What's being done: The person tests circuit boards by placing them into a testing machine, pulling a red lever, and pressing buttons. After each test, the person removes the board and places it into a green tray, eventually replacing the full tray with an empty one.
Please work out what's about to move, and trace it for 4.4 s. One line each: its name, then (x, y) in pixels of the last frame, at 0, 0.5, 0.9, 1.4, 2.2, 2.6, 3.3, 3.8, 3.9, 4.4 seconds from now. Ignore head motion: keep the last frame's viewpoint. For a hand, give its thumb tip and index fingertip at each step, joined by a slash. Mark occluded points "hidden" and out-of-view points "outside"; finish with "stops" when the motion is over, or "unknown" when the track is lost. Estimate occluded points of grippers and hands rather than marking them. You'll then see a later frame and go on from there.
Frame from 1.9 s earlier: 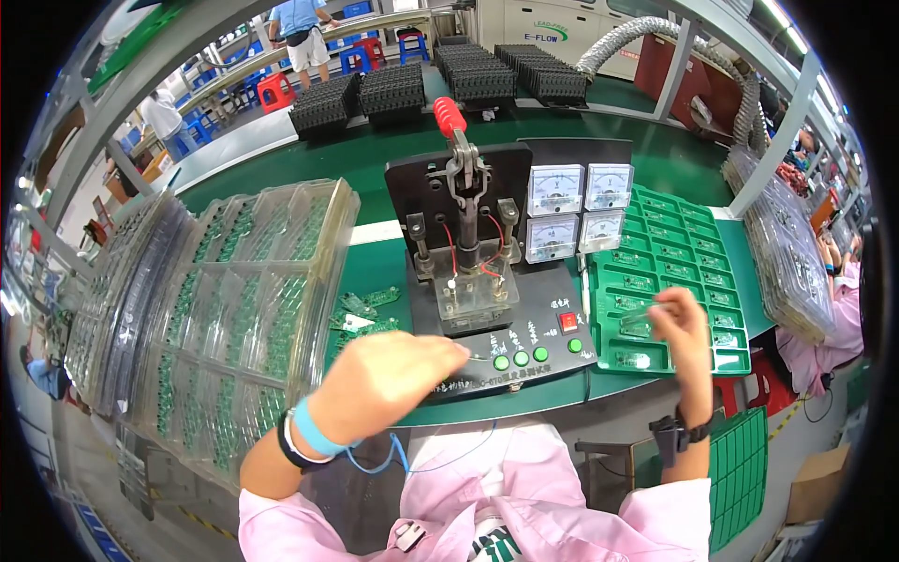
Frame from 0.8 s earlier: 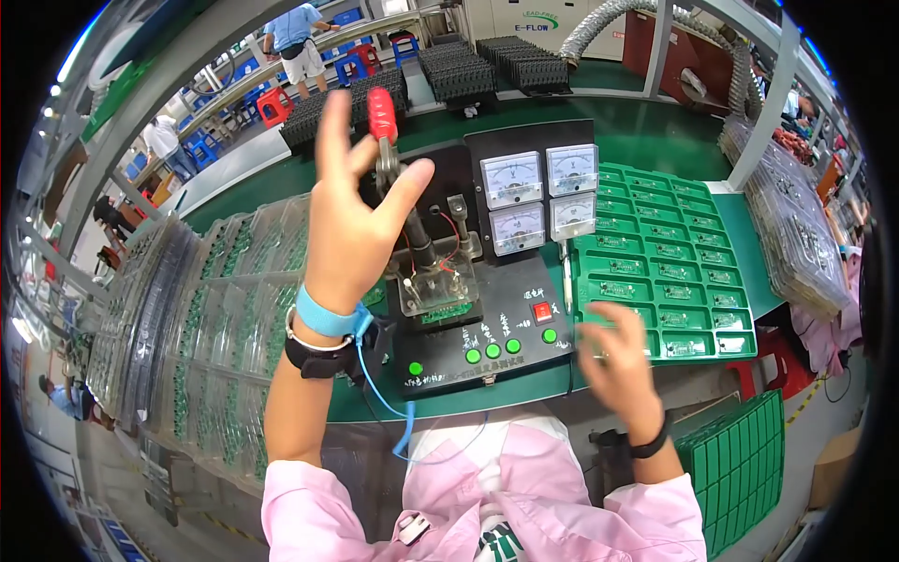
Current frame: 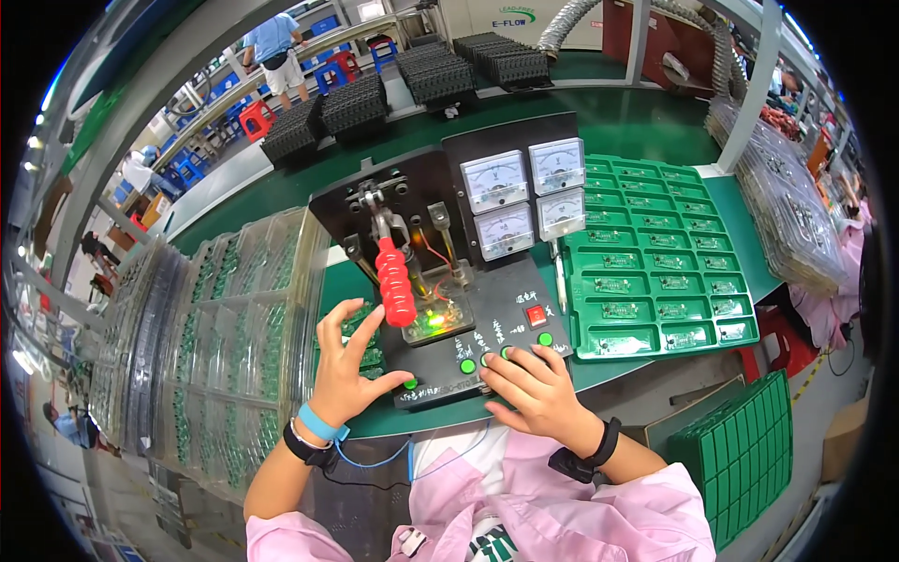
green compartment tray: (744, 452) (744, 452) (744, 452) (743, 460) (740, 461) (758, 459) (732, 448) (757, 438) (752, 442) (763, 433)
left hand: (413, 378)/(387, 315) (419, 385)/(395, 314) (393, 364)/(372, 309) (363, 362)/(353, 309) (363, 364)/(354, 311) (376, 376)/(357, 327) (666, 440)/(670, 435) (703, 456)/(704, 429) (707, 459)/(708, 431) (684, 453)/(688, 434)
right hand: (493, 400)/(486, 371) (458, 341)/(445, 273) (468, 180)/(488, 124) (681, 445)/(696, 444) (699, 443)/(701, 449) (738, 435)/(736, 446) (672, 451)/(672, 458) (732, 464)/(728, 474) (719, 462)/(716, 472) (756, 472)/(747, 477)

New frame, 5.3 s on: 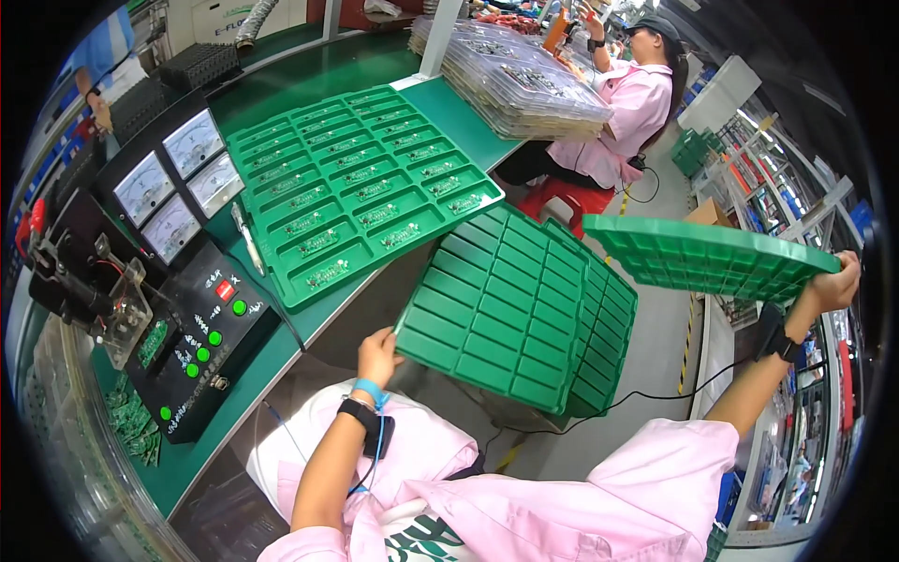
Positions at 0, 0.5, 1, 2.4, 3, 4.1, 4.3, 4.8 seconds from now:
green compartment tray: (709, 259) (639, 317) (426, 205) (349, 162) (378, 166) (384, 167) (377, 163) (357, 161)
green compartment tray: (494, 306) (532, 305) stops
left hand: (397, 333)/(403, 332) (526, 392)/(522, 349) (371, 276)/(369, 280) (343, 271)/(262, 248) (358, 288)/(299, 254) (349, 369)/(334, 322) (298, 439)/(302, 415) (136, 431)/(132, 421)
right hand: (848, 257)/(839, 253) (801, 214)/(776, 202) (431, 351)/(432, 296) (499, 186)/(506, 182) (526, 197)/(526, 196) (518, 189)/(516, 189) (522, 185)/(531, 180) (181, 330)/(176, 310)

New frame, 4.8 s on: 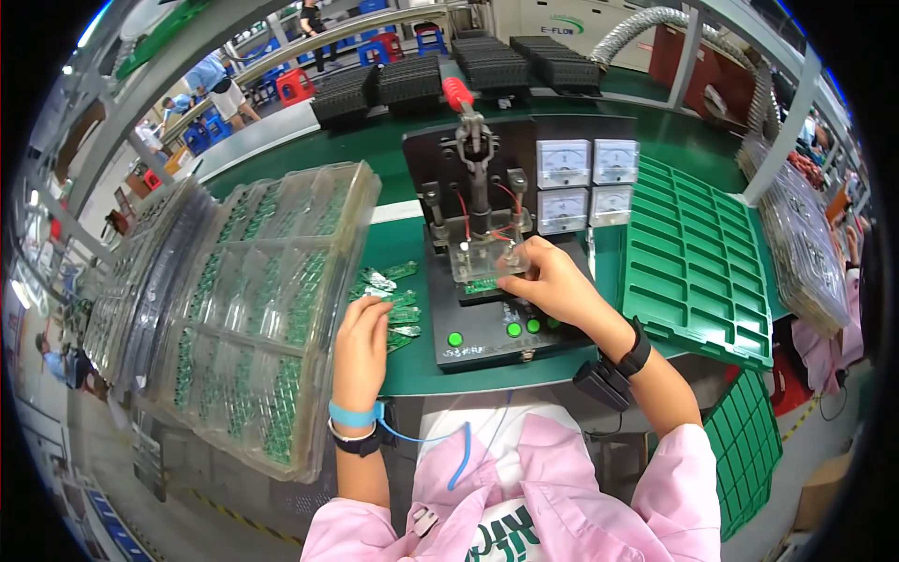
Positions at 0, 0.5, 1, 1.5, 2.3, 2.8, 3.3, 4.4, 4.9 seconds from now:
red clamp lever: (457, 94) (457, 94) (457, 94) (454, 89) (487, 220) (456, 96) stops
small green circuit board: (483, 285) (542, 269) (651, 307) stops
small green circuit board: hidden (402, 299) (500, 278) (498, 278) (483, 289) (483, 289) (483, 289) (488, 286) (556, 269)
left hand: (384, 316)/(387, 306) (392, 307)/(394, 296) (474, 303)/(486, 284) (507, 347)/(499, 298) (478, 368)/(473, 340) (478, 370)/(471, 344) (476, 370)/(468, 343) (407, 331)/(406, 313) (437, 322)/(447, 305)
right hand: (510, 284)/(513, 266) (551, 278)/(559, 262) (663, 304)/(671, 301) (463, 177)/(482, 103) (500, 352)/(478, 310) (536, 375)/(526, 349) (521, 344)/(508, 312) (520, 278)/(521, 268) (571, 276)/(576, 264)

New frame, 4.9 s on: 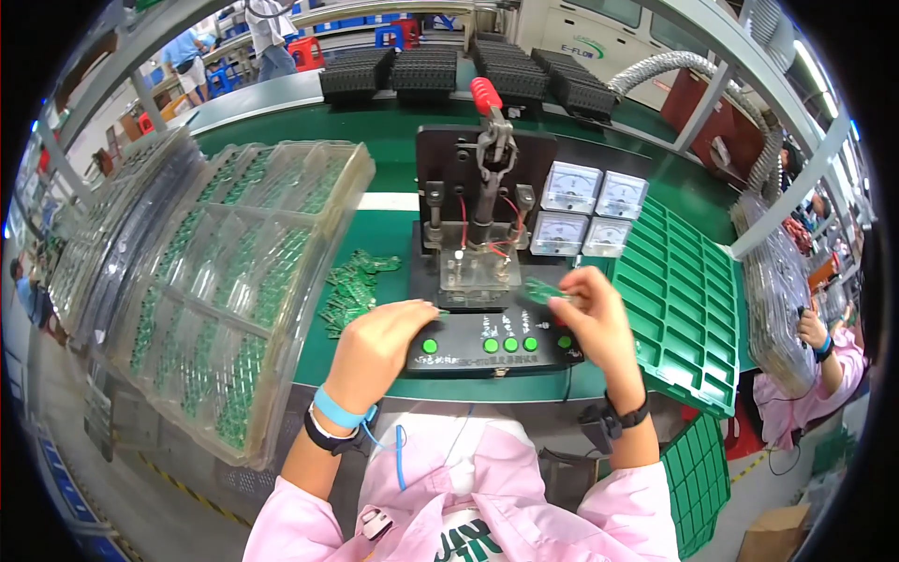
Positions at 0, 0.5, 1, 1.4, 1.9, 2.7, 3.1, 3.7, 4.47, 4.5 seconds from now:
red clamp lever: (485, 96) (485, 96) (533, 87) (507, 240) (507, 240) (535, 66) (495, 95) stops
small green circuit board: (548, 292) (641, 323) stops
small green circuit board: (437, 309) (487, 292) (480, 296) (480, 296) (480, 296) (480, 296) (480, 296) (495, 285) hidden hidden
left hand: (418, 324)/(431, 308) (491, 343)/(497, 297) (494, 382)/(491, 326) (455, 374)/(451, 338) (458, 375)/(439, 337) (454, 373)/(438, 338) (399, 352)/(401, 325) (364, 314)/(369, 302) (475, 337)/(490, 302) (478, 338)/(491, 301)
right hand: (559, 301)/(566, 290) (635, 292)/(639, 275) (480, 188)/(531, 100) (530, 376)/(535, 337) (508, 384)/(509, 352) (515, 173)/(502, 114) (545, 272)/(540, 264) (502, 293)/(507, 276) (609, 268)/(614, 258) (592, 260)/(597, 246)

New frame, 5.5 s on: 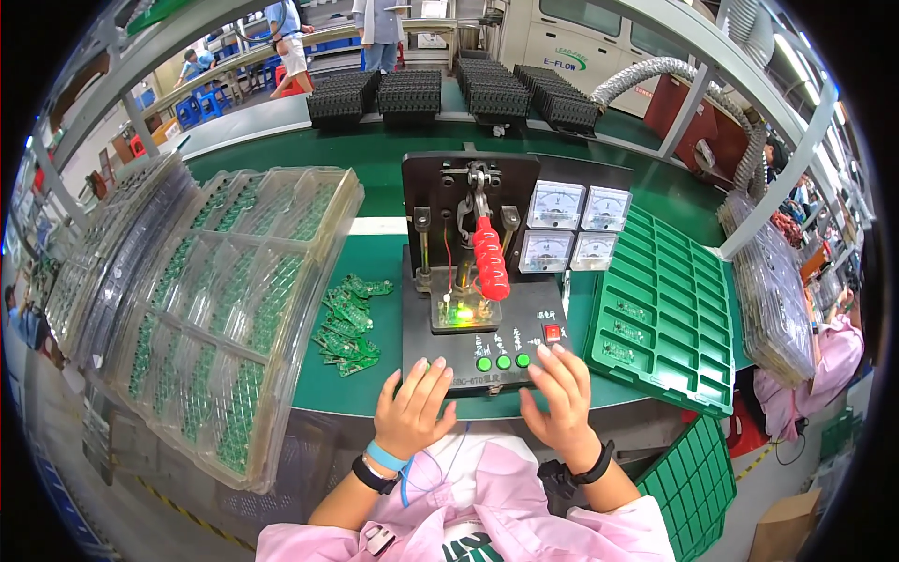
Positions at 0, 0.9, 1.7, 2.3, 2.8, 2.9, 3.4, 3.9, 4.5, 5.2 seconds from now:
red clamp lever: (490, 261) (488, 267) (465, 120) (465, 120) (465, 120) (465, 120) (466, 98) (477, 262) (477, 262) (467, 267)
small green circuit board: (465, 316) (465, 316) (459, 317) (626, 273) (629, 280) (629, 282) (632, 289) stops
small green circuit board: hidden hidden hidden (403, 330) (465, 313) (472, 313) (461, 317) stops
left hand: (447, 401)/(447, 372) (447, 399)/(447, 372) (355, 353)/(361, 338) (385, 344)/(397, 329) (469, 359)/(475, 318) (475, 360)/(475, 314) (487, 396)/(476, 342) (452, 401)/(449, 371) stops
right hand: (513, 395)/(517, 370) (450, 330)/(444, 286) (481, 320)/(486, 309) (638, 280)/(642, 271) (580, 242)/(589, 219) (531, 207)/(543, 172) (460, 151)/(470, 99) (521, 385)/(519, 359) (493, 389)/(489, 367) (465, 332)/(446, 300)

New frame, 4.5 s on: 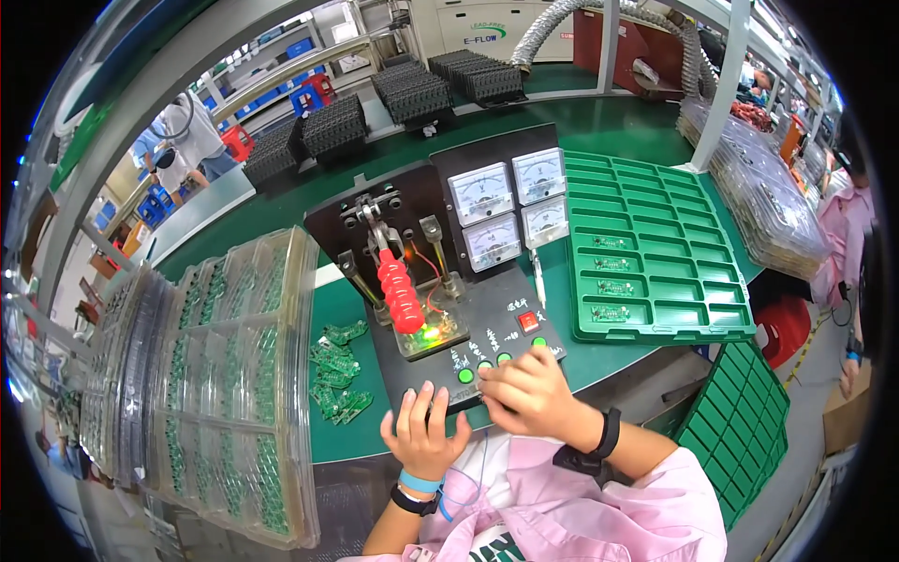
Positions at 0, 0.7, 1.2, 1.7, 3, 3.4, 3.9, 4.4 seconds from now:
red clamp lever: (399, 295) (411, 291) (420, 287) (366, 146) (366, 146) (366, 146) (363, 137) (441, 270)
small green circuit board: (430, 339) (430, 339) (430, 339) (430, 339) (607, 218) (589, 227) stops
small green circuit board: hidden hidden hidden hidden (414, 364) (443, 329) (437, 334) (428, 339)
left hand: (456, 413)/(440, 391) (459, 411)/(447, 390) (458, 409)/(449, 388) (407, 412)/(407, 396) (396, 388)/(402, 364) (442, 360)/(445, 327) (479, 382)/(454, 332) (458, 409)/(416, 371)
right hand: (490, 393)/(476, 374) (430, 355)/(396, 332) (425, 356)/(387, 330) (460, 214)/(451, 208) (616, 206)/(617, 201) (577, 198)/(576, 190) (349, 177)/(352, 143) (501, 387)/(483, 357)

